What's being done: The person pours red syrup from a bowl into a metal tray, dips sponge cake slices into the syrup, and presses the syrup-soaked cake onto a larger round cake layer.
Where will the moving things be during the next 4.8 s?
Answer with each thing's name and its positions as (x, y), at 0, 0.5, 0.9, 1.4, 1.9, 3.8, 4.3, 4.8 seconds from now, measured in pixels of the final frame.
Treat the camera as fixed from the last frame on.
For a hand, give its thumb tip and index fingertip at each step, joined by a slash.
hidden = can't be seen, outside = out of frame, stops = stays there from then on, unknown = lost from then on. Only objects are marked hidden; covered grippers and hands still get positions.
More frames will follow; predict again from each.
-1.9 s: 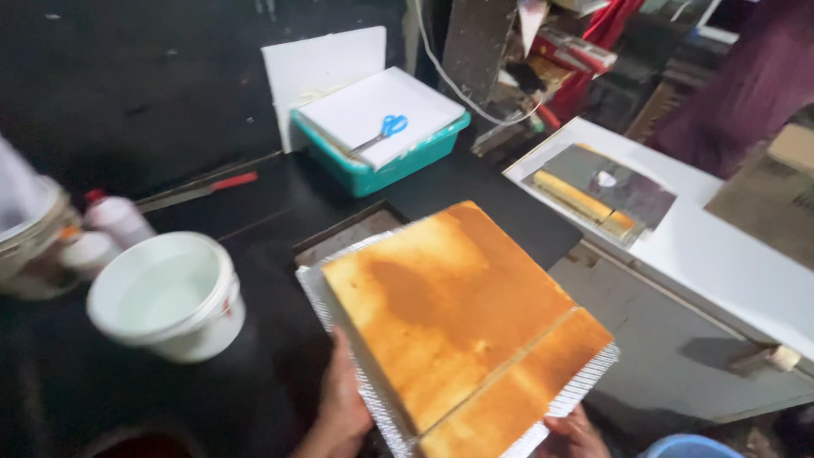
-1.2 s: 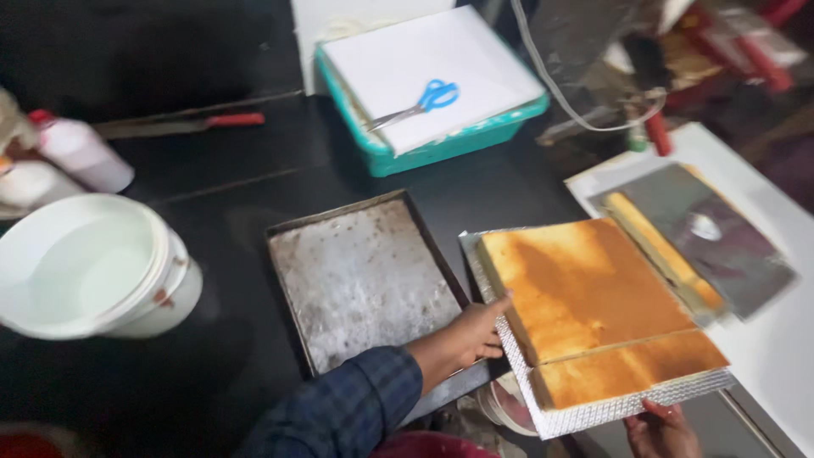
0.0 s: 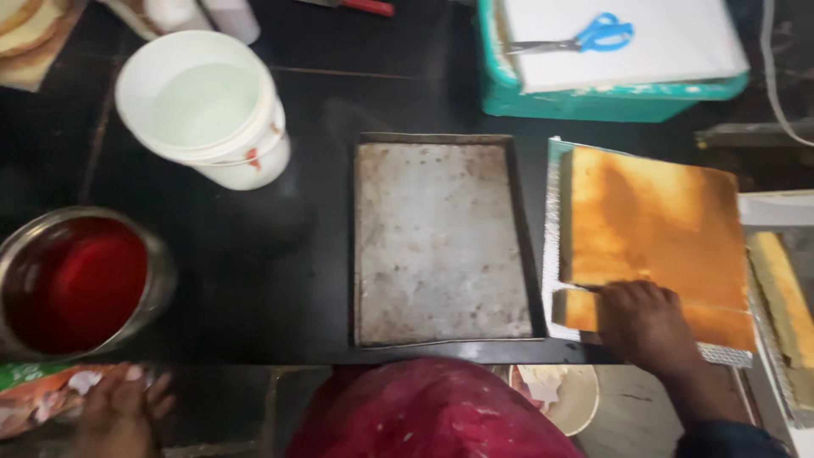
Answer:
rectangular sponge cake slice: (595, 312) (429, 283) (185, 277) (257, 232) stops
rectangular sponge cake slice: (716, 327) (695, 316) (679, 306) (658, 295) (646, 318) (299, 273) stops
steel bowl of red syrup: (79, 282) (79, 282) (79, 282) (79, 282) (79, 282) hidden hidden (384, 210)
left hand: (139, 367)/(134, 366) (164, 335)/(160, 326) (180, 346)/(184, 339) (263, 300)/(255, 296) (232, 346)/(221, 331) unknown
right hand: (604, 331)/(604, 286) (469, 313)/(475, 268) (271, 294)/(248, 264) (661, 298)/(669, 269) (647, 302)/(652, 285) (454, 308)/(452, 292) (476, 308)/(487, 278) (473, 287)/(478, 261)

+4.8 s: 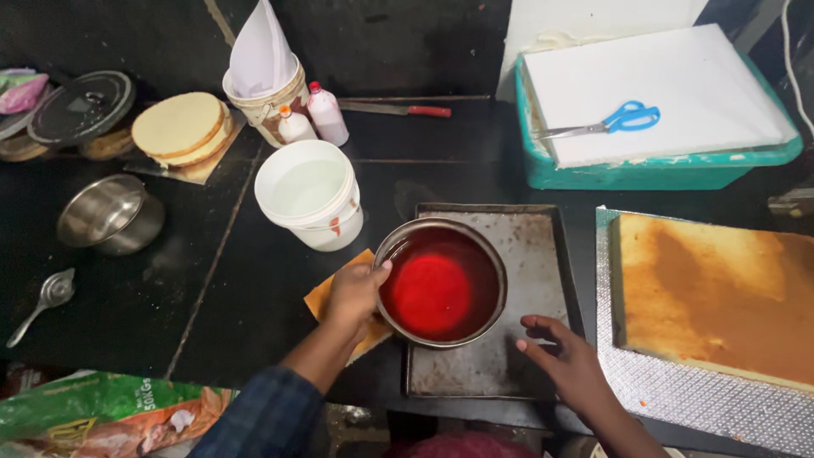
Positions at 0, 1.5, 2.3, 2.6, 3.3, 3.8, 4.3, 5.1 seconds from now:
left hand: (386, 263)/(389, 280) (407, 252)/(396, 272) (402, 252)/(391, 272) (406, 251)/(391, 272) (417, 248)/(401, 270) (421, 246)/(403, 267) (418, 245)/(396, 267) (412, 247)/(397, 258)
right hand: (522, 346)/(527, 323) (499, 327)/(495, 319) (493, 333)/(504, 312) (482, 340)/(485, 321) (487, 335)/(494, 321) stops

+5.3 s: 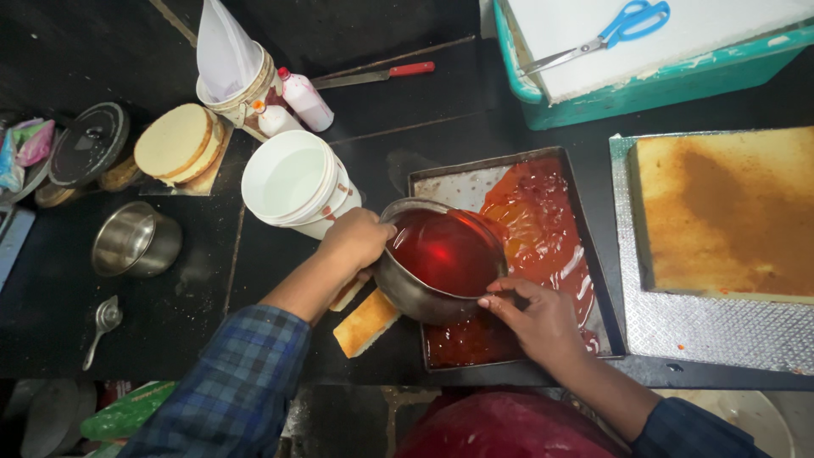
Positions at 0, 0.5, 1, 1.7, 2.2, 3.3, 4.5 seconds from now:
rectangular sponge cake slice: (366, 324) (366, 324) (366, 324) (366, 324) (366, 324) (378, 309) (478, 228)
steel bowl of red syrup: (439, 261) (437, 259) (436, 259) (404, 255) (269, 335) (232, 333) (232, 333)
left hand: (394, 227)/(383, 241) (391, 225)/(383, 240) (389, 225)/(380, 242) (343, 284)/(344, 288) (231, 374)/(232, 375) (364, 346)/(338, 312) (388, 339)/(365, 320)
right hand: (486, 301)/(493, 288) (485, 299)/(494, 286) (485, 297)/(491, 284) (500, 284)/(502, 244) (528, 310)/(532, 281) (515, 317)/(520, 287) (489, 242)/(470, 217)

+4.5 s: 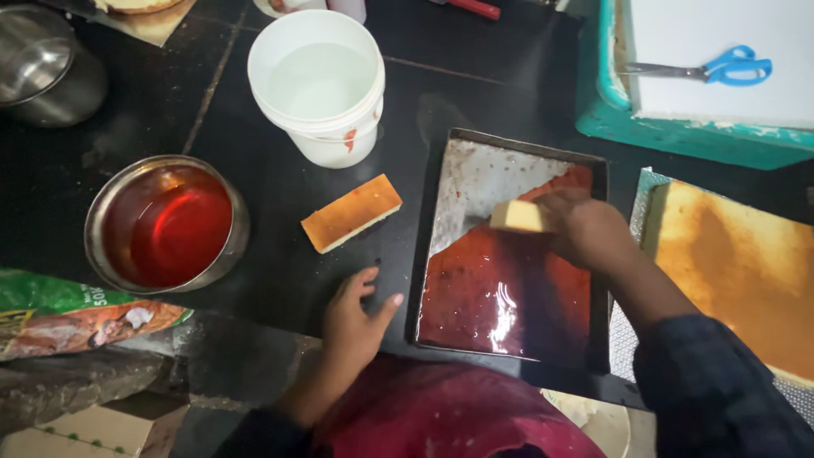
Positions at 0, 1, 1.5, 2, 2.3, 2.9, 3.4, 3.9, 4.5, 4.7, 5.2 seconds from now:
rectangular sponge cake slice: (524, 216) (564, 204) (568, 211) (576, 217) (568, 192) (671, 270) (538, 213) (543, 215) (612, 160) (583, 221) (706, 320)
left hand: (399, 296)/(374, 266) (518, 247)/(510, 190) (540, 219)/(561, 192) (567, 218)/(577, 189) (586, 226)/(587, 216) (657, 235)/(722, 231) (389, 315)/(382, 272) (345, 343)/(328, 306) (510, 228)/(507, 207) (527, 236)/(521, 215) (639, 305)/(627, 280)
right hand: (543, 237)/(537, 204) (556, 229)/(558, 198) (642, 297)/(652, 263) (637, 368)/(632, 344) (634, 379)/(631, 350) (612, 262)/(602, 216) (560, 221)/(544, 193) (559, 218)/(539, 197) (620, 191)/(617, 139) (630, 226)/(637, 187) (741, 348)/(743, 333)

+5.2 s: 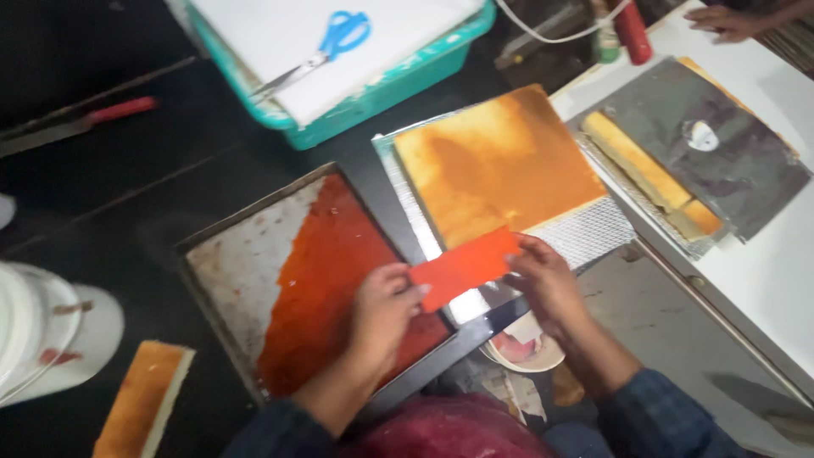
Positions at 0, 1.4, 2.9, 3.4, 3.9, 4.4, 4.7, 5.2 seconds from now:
rectangular sponge cake slice: (144, 401) (140, 375) (319, 254) (304, 275) (289, 278) (321, 240) (319, 245) (317, 285)
rectangular sponge cake slice: (466, 268) hidden (563, 251) stops
left hand: (424, 290)/(410, 270) (156, 403)/(77, 362) (291, 286)/(287, 275) (272, 311)/(233, 261) (289, 313)/(229, 277) (301, 272)/(289, 229) (304, 268)/(298, 244) (298, 292)/(306, 268)
right hand: (511, 258)/(510, 241) (514, 279)/(517, 246) (323, 271)/(311, 232) (316, 284)/(301, 257) (304, 289)/(288, 259) (370, 276)/(369, 242) (386, 273)/(385, 240) (318, 249)/(314, 234)

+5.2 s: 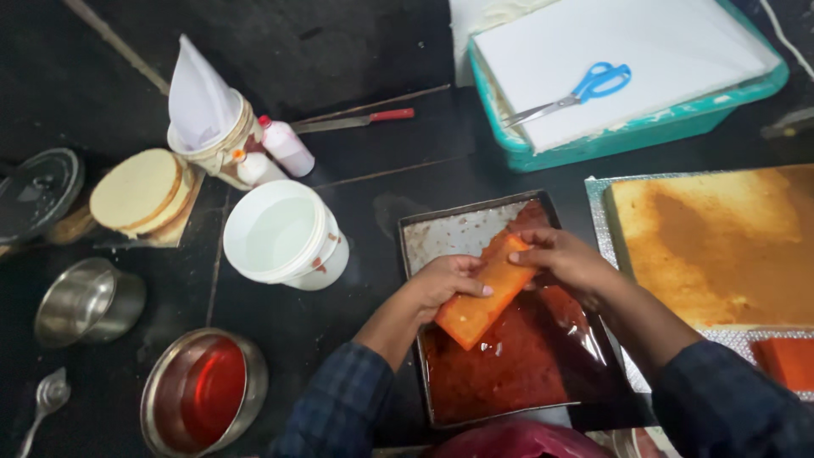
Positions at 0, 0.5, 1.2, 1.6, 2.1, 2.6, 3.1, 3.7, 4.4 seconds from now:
large square sponge cake: (722, 246) (722, 246) (722, 246) (722, 246) (722, 246) (693, 239) (686, 239) (625, 252) (479, 270)
rectangular sponge cake slice: (487, 290) (506, 300) (679, 338) (680, 342) (673, 339) stops
left hand: (485, 285)/(493, 269) (464, 314)/(459, 293) (690, 347)/(635, 312) (701, 333)/(627, 312) (694, 290)/(632, 275) (625, 192)/(624, 210) (561, 192)/(610, 193) (480, 266)/(533, 255) (435, 231)/(486, 243)
right hand: (516, 254)/(510, 241) (537, 281)/(536, 268) outside outside outside (790, 227)/(787, 238) (779, 219)/(758, 223) (766, 225)/(771, 197) (470, 298)/(495, 239)

